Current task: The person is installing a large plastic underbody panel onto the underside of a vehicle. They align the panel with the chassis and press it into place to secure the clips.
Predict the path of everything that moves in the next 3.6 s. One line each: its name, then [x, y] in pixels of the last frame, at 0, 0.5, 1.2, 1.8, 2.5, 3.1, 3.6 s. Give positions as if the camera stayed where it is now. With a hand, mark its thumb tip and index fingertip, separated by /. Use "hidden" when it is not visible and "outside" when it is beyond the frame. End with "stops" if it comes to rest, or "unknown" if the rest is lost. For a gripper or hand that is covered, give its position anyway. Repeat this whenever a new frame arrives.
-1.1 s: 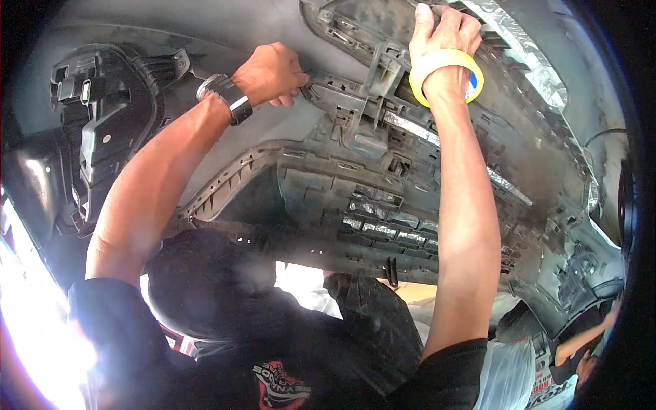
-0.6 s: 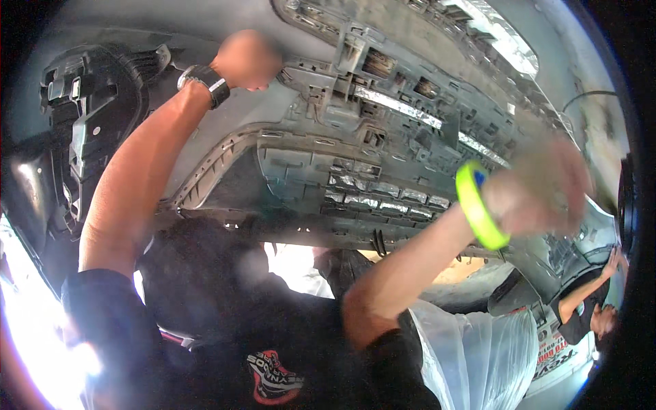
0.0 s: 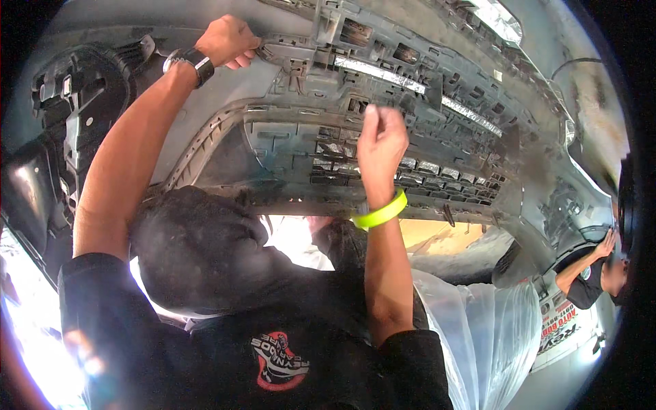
left hand: [259, 41]/[250, 48] [264, 43]/[254, 51] [268, 44]/[258, 54] [261, 41]/[256, 57] [263, 49]/[249, 57] [246, 11]/[223, 13] [242, 18]/[214, 21]
right hand: [365, 110]/[370, 113] [380, 16]/[407, 14] [331, 14]/outside [368, 21]/[410, 11] [348, 33]/[377, 10] [339, 30]/[367, 7] unknown

